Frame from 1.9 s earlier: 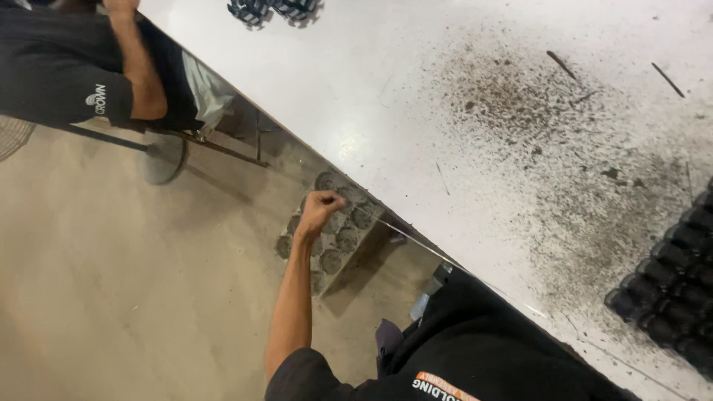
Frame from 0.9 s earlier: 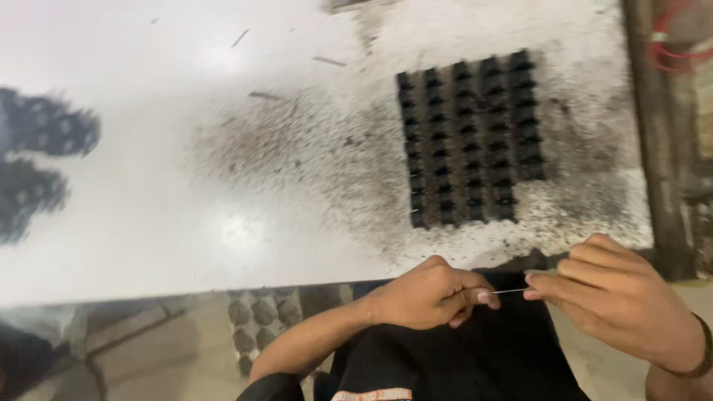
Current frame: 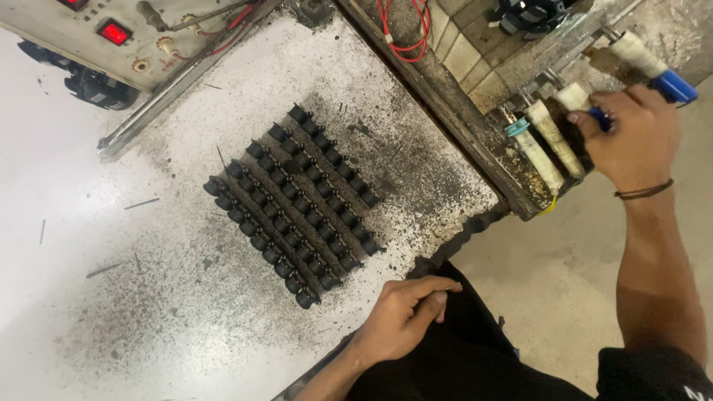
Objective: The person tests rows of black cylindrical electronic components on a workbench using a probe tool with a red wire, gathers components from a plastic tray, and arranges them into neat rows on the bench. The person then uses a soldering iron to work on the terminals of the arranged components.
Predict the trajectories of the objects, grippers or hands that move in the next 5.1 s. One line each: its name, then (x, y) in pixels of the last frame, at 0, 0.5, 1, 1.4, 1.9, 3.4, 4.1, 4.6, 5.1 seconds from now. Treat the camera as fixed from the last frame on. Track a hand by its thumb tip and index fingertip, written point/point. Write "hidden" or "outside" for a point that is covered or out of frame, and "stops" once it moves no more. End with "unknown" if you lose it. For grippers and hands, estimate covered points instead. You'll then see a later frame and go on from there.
thin silver solder wire: (458, 283) (439, 271) (461, 269) (424, 239) (380, 204) (363, 191) (373, 189) (359, 176) (373, 177)
soldering iron with blue and cream handle: (635, 53) (671, 83) (484, 236) (413, 218) (506, 218) (474, 202) (434, 202) (459, 183) (402, 195)
left hand: (441, 297)/(455, 290) (426, 287)/(437, 272) (457, 275)/(466, 267) (437, 239)/(447, 237) (359, 230)/(370, 206) (345, 214)/(351, 185) (368, 220)/(368, 198) (342, 196)/(348, 179) (360, 204)/(363, 182)
right hand: (578, 127)/(597, 112) (657, 104)/(676, 88) (485, 241)/(501, 228) (430, 289)/(440, 258) (508, 225)/(506, 200) (493, 210)/(491, 191) (460, 216)/(456, 190) (482, 187)/(479, 170) (426, 198)/(425, 175)

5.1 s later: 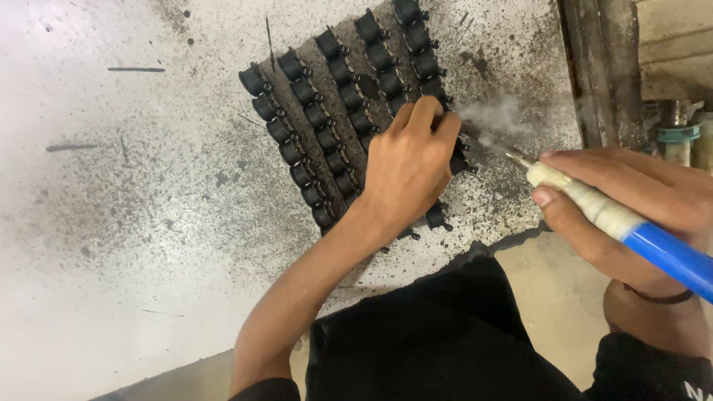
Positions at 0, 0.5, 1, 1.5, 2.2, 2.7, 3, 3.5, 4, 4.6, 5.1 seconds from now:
thin silver solder wire: (461, 125) (436, 95) (452, 104) (434, 64) (445, 70) (424, 37) (430, 45) (432, 45) (412, 2) (425, 12) outside
soldering iron with blue and cream handle: (582, 197) (598, 154) (576, 161) (600, 121) (579, 113) (602, 91) (591, 77) (597, 61) (590, 33) (578, 33) (606, 38)
left hand: (430, 153)/(446, 128) (403, 112)/(424, 91) (427, 127)/(442, 103) (401, 66)/(422, 42) (423, 95)/(433, 69) (393, 48)/(412, 20) (404, 56)/(411, 49) (409, 69)/(416, 42) (384, 20)/outside (400, 38)/(410, 19) (338, 12)/(347, 8)
right hand: (546, 185)/(556, 154) (588, 147)/(593, 136) (548, 162)/(560, 131) (588, 113)/(587, 102) (546, 115)/(561, 89) (578, 76)/(587, 62) (568, 70)/(574, 55) (556, 56)/(568, 38) (563, 31)/(565, 17) (548, 34)/(553, 12) (584, 19)/outside

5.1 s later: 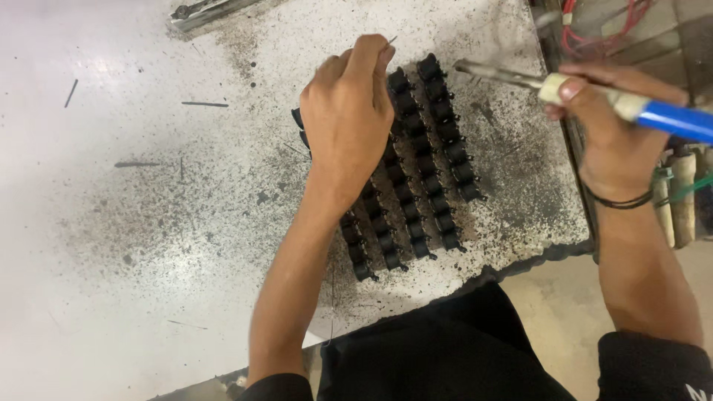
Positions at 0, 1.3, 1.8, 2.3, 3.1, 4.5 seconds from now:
thin silver solder wire: (391, 41) (399, 81) (418, 107) (403, 96) (428, 127) (417, 148)
soldering iron with blue and cream handle: (588, 96) (547, 114) (537, 129) (563, 125) (537, 159) (579, 192)
left hand: (376, 69)/(383, 66) (381, 110)/(386, 92) (397, 124)/(406, 111) (388, 117)/(393, 110) (413, 145)/(420, 134) (401, 168)/(405, 154)
right hand: (570, 82)/(568, 64) (526, 102)/(529, 82) (510, 120)/(515, 102) (531, 109)/(532, 90) (503, 156)/(511, 132) (556, 186)/(560, 164)

